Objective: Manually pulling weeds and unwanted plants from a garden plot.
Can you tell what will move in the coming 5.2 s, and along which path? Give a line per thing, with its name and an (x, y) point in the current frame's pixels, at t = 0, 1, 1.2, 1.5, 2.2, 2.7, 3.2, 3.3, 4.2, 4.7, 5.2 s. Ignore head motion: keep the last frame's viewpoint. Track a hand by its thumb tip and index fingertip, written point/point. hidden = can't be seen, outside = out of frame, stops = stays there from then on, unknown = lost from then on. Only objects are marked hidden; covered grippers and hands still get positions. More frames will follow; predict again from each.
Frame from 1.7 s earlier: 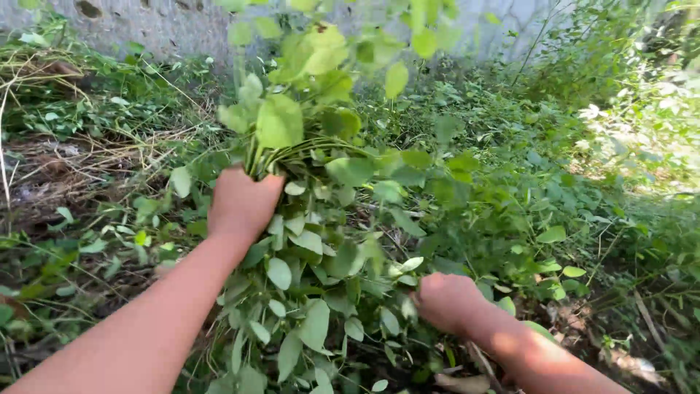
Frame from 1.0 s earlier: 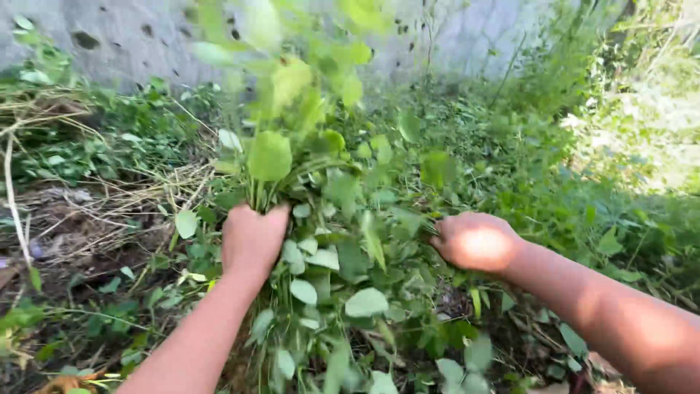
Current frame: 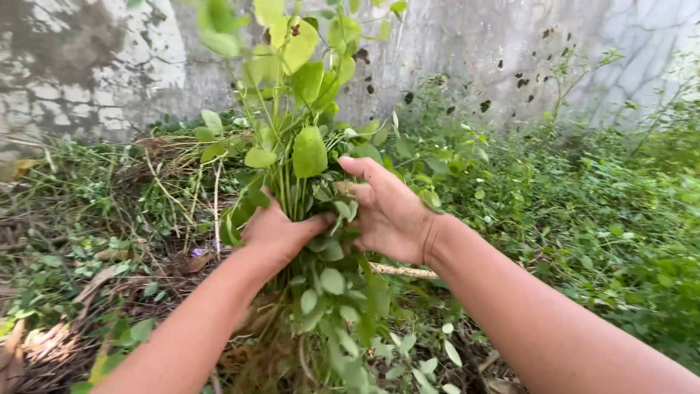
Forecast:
large bundle of leafy weeds: (304, 213) (227, 203) (239, 199) (275, 191) (304, 196) (354, 273) (223, 189) stops
long dry curved stick: (399, 270) (376, 203) (352, 187) (307, 129) (338, 149) (299, 210) (264, 263) stops
left hand: (331, 220)/(316, 195) (218, 195)/(184, 172) (228, 196)/(201, 185) (248, 170)/(235, 174) (263, 173)/(273, 189) (171, 203)/(134, 185) (99, 170)/(55, 145) (110, 172)/(67, 147) (326, 208)/(297, 180) (441, 259)/(409, 229) (457, 302)/(427, 274)
right hand: (346, 164)/(311, 192) (371, 202)/(384, 211) (338, 164)/(342, 177) (266, 198)/(290, 177) (287, 227)/(312, 225) (321, 277)/(334, 292) (268, 139)/(279, 153) (275, 148)/(282, 163) (437, 201)/(428, 211) (504, 273)/(497, 277) (459, 347)/(447, 327)

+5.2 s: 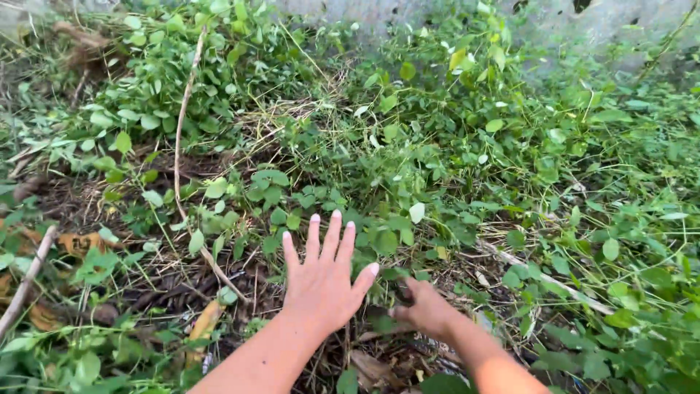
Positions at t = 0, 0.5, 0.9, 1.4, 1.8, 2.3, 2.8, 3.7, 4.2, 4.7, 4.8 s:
small bunch of weeds with roots: (392, 235) (383, 240) (420, 262) (397, 264) (362, 263) (338, 240) (280, 267) (245, 221) (235, 212) (255, 215) (271, 225)
left hand: (371, 266)/(345, 219) (368, 262)/(346, 217) (360, 258)/(341, 215) (371, 259)/(387, 207) (377, 280)/(376, 267) (326, 210)/(334, 220) (288, 210)/(284, 222) (257, 201)/(254, 195) (252, 202)/(256, 198) (280, 206)/(280, 205) (286, 206)/(286, 205)
right hand: (395, 317)/(393, 289) (387, 291)/(393, 285) (451, 290)/(454, 309) (427, 290)/(414, 287) (386, 279)/(382, 276) (378, 273)/(376, 284) (374, 373)/(354, 349) (389, 224)/(380, 245) (361, 266)/(368, 264) (378, 268)/(386, 284) (386, 268)/(392, 284)

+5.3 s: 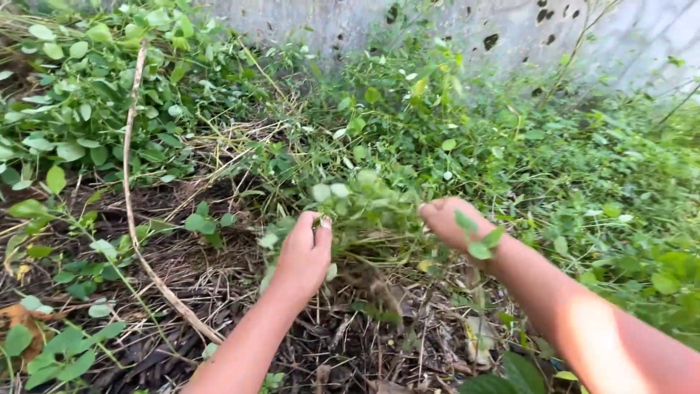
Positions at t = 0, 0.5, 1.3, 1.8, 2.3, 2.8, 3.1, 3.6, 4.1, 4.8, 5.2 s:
small bunch of weeds with roots: (345, 219) (356, 222) (357, 211) (380, 200) (383, 205) (381, 208) (386, 207) (385, 192) (383, 192) (388, 218) (418, 223)
left hand: (328, 224)/(324, 224) (356, 223)/(359, 206) (364, 248)/(361, 229) (387, 242)/(375, 238) (395, 244)/(381, 238) (390, 252)/(375, 245) (397, 250)/(383, 247) (406, 232)/(383, 225) (405, 236)/(384, 224) (403, 258)/(392, 242) (424, 273)/(420, 262)
right hand: (415, 216)/(424, 233) (375, 236)/(380, 254) (412, 203)/(407, 229) (456, 293)/(460, 306) (418, 280)/(429, 262) (436, 272)/(431, 286) (482, 220)/(477, 239) (444, 225)/(437, 230) (444, 269)/(427, 258) (466, 318)/(466, 319) (445, 272)/(445, 282)

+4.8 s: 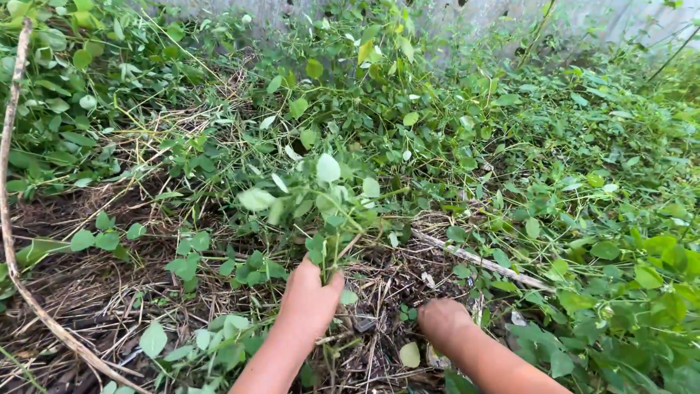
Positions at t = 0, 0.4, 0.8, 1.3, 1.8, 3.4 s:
small bunch of weeds with roots: (325, 219) (362, 225) (379, 223) (402, 236) (405, 238) (487, 297)
left hand: (342, 271)/(332, 249) (368, 290)/(366, 274) (391, 291)/(379, 276) (418, 296)/(406, 274) (413, 295)/(402, 282) (484, 368)/(466, 332)
right hand: (433, 324)/(433, 324) (400, 281)/(402, 291) (434, 271)/(432, 281) (474, 335)/(454, 298) (475, 339)/(486, 343) outside

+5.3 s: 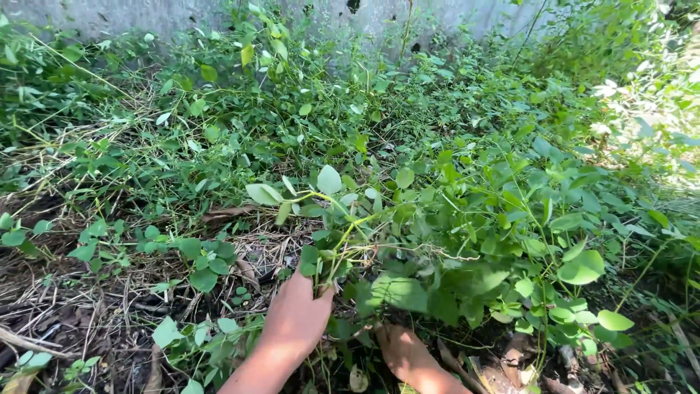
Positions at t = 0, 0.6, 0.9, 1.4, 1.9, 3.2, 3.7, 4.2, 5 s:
small bunch of weeds with roots: (328, 235) (334, 239) (334, 239) (346, 243) (344, 247) (360, 251) (362, 254) (360, 263) (380, 230)
left hand: (332, 286)/(320, 270) (334, 287)/(322, 271) (332, 290)/(321, 267) (346, 295)/(338, 277) (344, 293)/(336, 275) (357, 298)/(347, 277) (359, 301)/(349, 287) (362, 302)/(348, 289) (392, 281)/(373, 272)

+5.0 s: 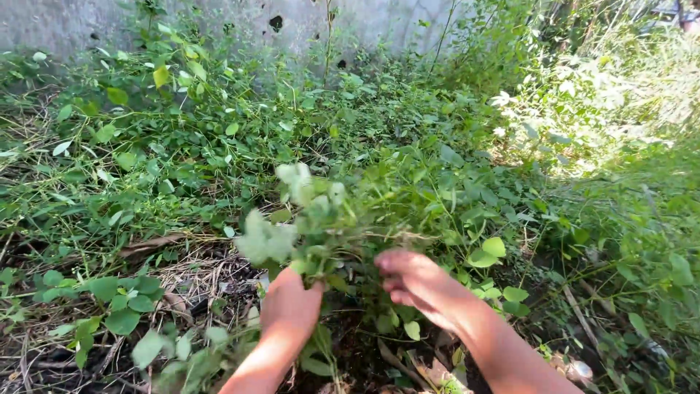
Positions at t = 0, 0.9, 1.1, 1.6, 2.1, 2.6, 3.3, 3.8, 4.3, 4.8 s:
small bunch of weeds with roots: (312, 235) (301, 249) (305, 250) (350, 244) (383, 230) (396, 235) (404, 239) (413, 234) (446, 236) (436, 238)
left hand: (327, 280)/(310, 276) (325, 286)/(311, 281) (330, 293)/(317, 284) (362, 288)/(342, 281) (390, 282)/(367, 270) (386, 280)/(370, 275) (395, 291)/(387, 279) (424, 286)/(410, 276) (450, 282)/(431, 278) (438, 285)/(425, 275)
right hand: (388, 263)/(383, 257) (351, 306)/(353, 305) (357, 309)/(360, 323) (402, 268)/(395, 268) (397, 253)/(384, 242) (467, 289)/(452, 292) (452, 339)/(453, 358) (498, 289)/(497, 286) (487, 316)/(475, 305) (511, 353)/(517, 341)

